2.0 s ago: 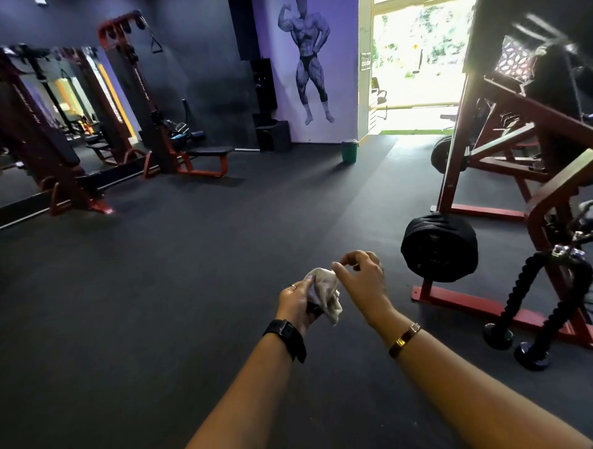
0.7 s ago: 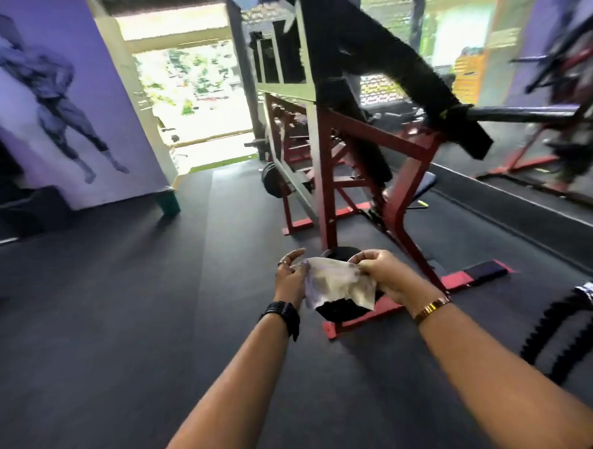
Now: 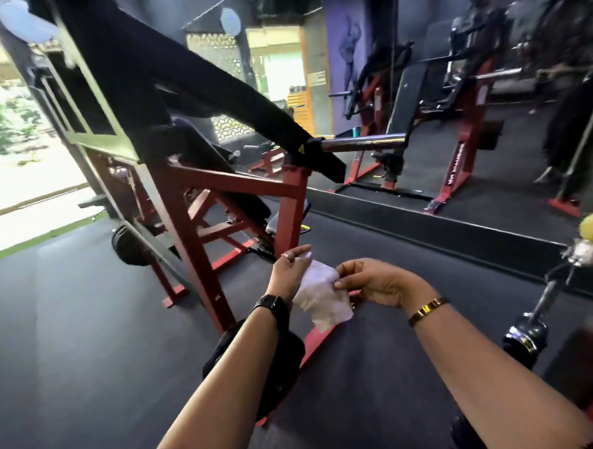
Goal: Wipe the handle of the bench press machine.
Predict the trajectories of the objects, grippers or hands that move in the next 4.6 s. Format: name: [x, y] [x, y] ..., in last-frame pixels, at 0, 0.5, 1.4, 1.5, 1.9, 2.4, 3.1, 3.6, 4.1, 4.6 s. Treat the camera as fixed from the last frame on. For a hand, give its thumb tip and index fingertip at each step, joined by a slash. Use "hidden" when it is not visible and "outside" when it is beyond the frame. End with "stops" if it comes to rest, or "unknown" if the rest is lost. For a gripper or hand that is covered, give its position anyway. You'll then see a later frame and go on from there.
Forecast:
white cleaning wipe: [322, 293] [386, 223] [466, 197] [479, 193] [552, 166] outside [569, 123] [501, 117] [458, 112] [409, 123]
left hand: [311, 259]/[312, 252] [371, 211]/[393, 226] [455, 176]/[472, 198] [466, 170]/[485, 191] [533, 141]/[559, 160] outside [556, 106]/[574, 120] [485, 107]/[501, 115] [443, 104]/[458, 109] [396, 117]/[405, 123]
right hand: [333, 289]/[333, 283] [395, 221]/[395, 215] [499, 183]/[482, 191] [515, 181]/[496, 189] outside/[572, 161] outside outside/[585, 119] [520, 108]/[513, 109] [468, 103]/[465, 104] [415, 115]/[414, 117]

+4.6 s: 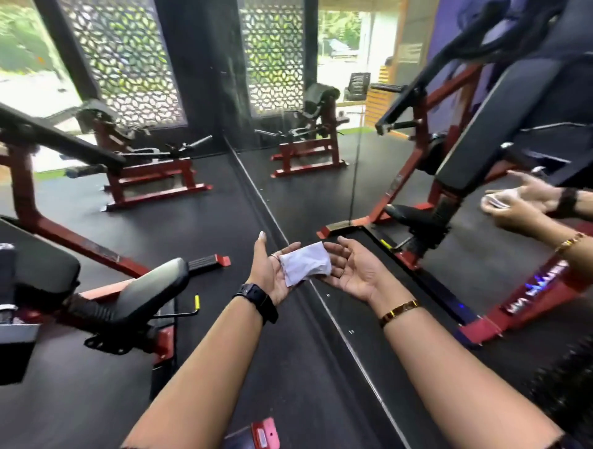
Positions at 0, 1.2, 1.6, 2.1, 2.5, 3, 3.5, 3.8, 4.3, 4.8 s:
white cleaning wipe: [305, 263] [103, 221] [70, 228] [10, 249] outside outside outside outside [4, 282] outside
left hand: [267, 232]/[305, 249] [48, 216]/[91, 216] [11, 228]/[64, 217] outside outside [19, 302]/outside [12, 305]/outside [16, 305]/outside [19, 303]/outside [13, 306]/outside
right hand: [335, 240]/[324, 249] [109, 208]/[105, 210] [70, 214]/[64, 221] [3, 237]/outside outside outside [15, 305]/[2, 320] [13, 273]/outside [37, 277]/outside [17, 313]/outside

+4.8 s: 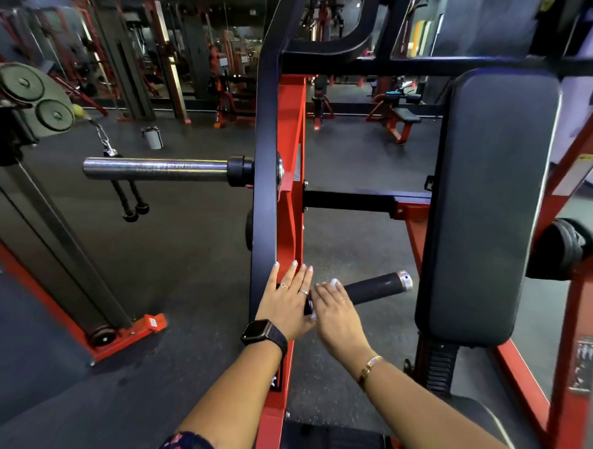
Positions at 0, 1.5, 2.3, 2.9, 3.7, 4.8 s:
white cleaning wipe: [325, 293] [356, 293] [325, 296] [329, 297] [384, 290] hidden
left hand: [318, 313]/[304, 269] [324, 308]/[308, 259] [323, 308]/[310, 259] [324, 307]/[310, 259] [319, 320]/[318, 278] [322, 318]/[316, 291]
right hand: [317, 318]/[317, 298] [352, 308]/[352, 284] [330, 322]/[319, 294] [330, 325]/[316, 296] [387, 318]/[380, 284] [373, 267]/[378, 280]

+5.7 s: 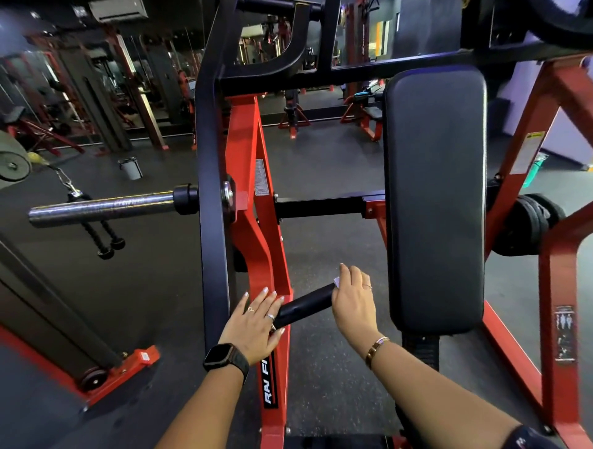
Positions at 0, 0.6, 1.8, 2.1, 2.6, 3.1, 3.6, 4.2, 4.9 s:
white cleaning wipe: [341, 283] hidden [335, 318] [329, 309] [328, 298] [327, 287] [341, 289] [273, 322] [334, 288]
left hand: [280, 330]/[275, 305] [317, 334]/[301, 293] [318, 307]/[309, 287] [324, 325]/[311, 289] [313, 322]/[300, 276] [301, 320]/[293, 279] [296, 340]/[291, 290] [275, 317]/[267, 293] [282, 325]/[268, 293]
right hand: [338, 285]/[345, 270] [307, 294]/[308, 279] [340, 307]/[327, 303] [339, 300]/[321, 293] [337, 272]/[335, 286] [343, 309]/[319, 291] [350, 305]/[335, 278] [274, 333]/[272, 323] [357, 308]/[337, 277]

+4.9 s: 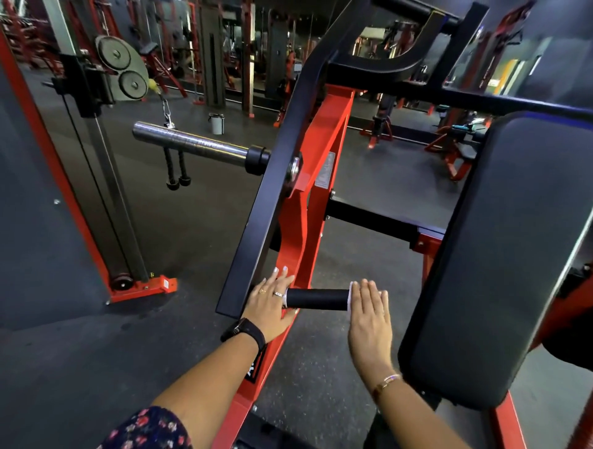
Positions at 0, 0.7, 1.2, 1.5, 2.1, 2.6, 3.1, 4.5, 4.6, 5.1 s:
white cleaning wipe: [356, 295] [361, 297] [365, 297] [307, 297] [368, 305] [375, 300] [373, 298] [377, 307] [375, 308] [373, 303]
left hand: [293, 306]/[293, 272] [283, 312]/[290, 269] [296, 304]/[288, 267] [294, 303]/[288, 268] [310, 310]/[301, 270] [358, 312]/[356, 269] [349, 313]/[357, 268] [345, 318]/[359, 269] stops
right hand: [370, 323]/[363, 286] [312, 310]/[306, 283] [378, 316]/[368, 288] [311, 315]/[307, 295] [388, 333]/[367, 302] [369, 309]/[377, 281] [345, 304]/[366, 291] [347, 302]/[372, 297] [347, 305]/[377, 292] [350, 309]/[360, 305]

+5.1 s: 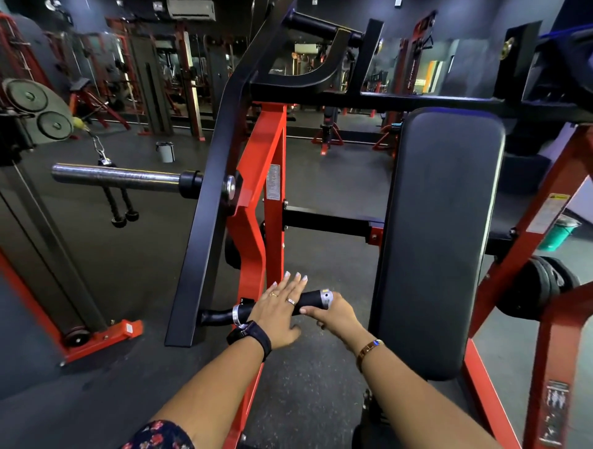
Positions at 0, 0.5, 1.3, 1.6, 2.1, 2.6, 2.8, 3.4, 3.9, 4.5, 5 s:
white cleaning wipe: [322, 302] [320, 297] hidden hidden hidden [276, 295] [273, 306] [265, 336] [240, 337] [253, 289] [331, 289]
left hand: [298, 323]/[304, 273] [297, 322]/[303, 273] [246, 329]/[252, 289] [233, 314]/[227, 286] [243, 331]/[239, 290] [234, 326]/[240, 294] [241, 321]/[238, 295] [226, 319]/[235, 285] [220, 327]/[233, 284] [240, 327]/[233, 289] [244, 338]/[235, 294]
right hand: [300, 313]/[311, 306] [321, 308]/[325, 284] [281, 303]/[293, 307] [232, 316]/[241, 322] [290, 316]/[275, 294] [261, 313]/[266, 297] [229, 321]/[237, 303] [261, 340]/[259, 336] [229, 338]/[232, 326] [263, 307]/[250, 286] [343, 311]/[335, 284]

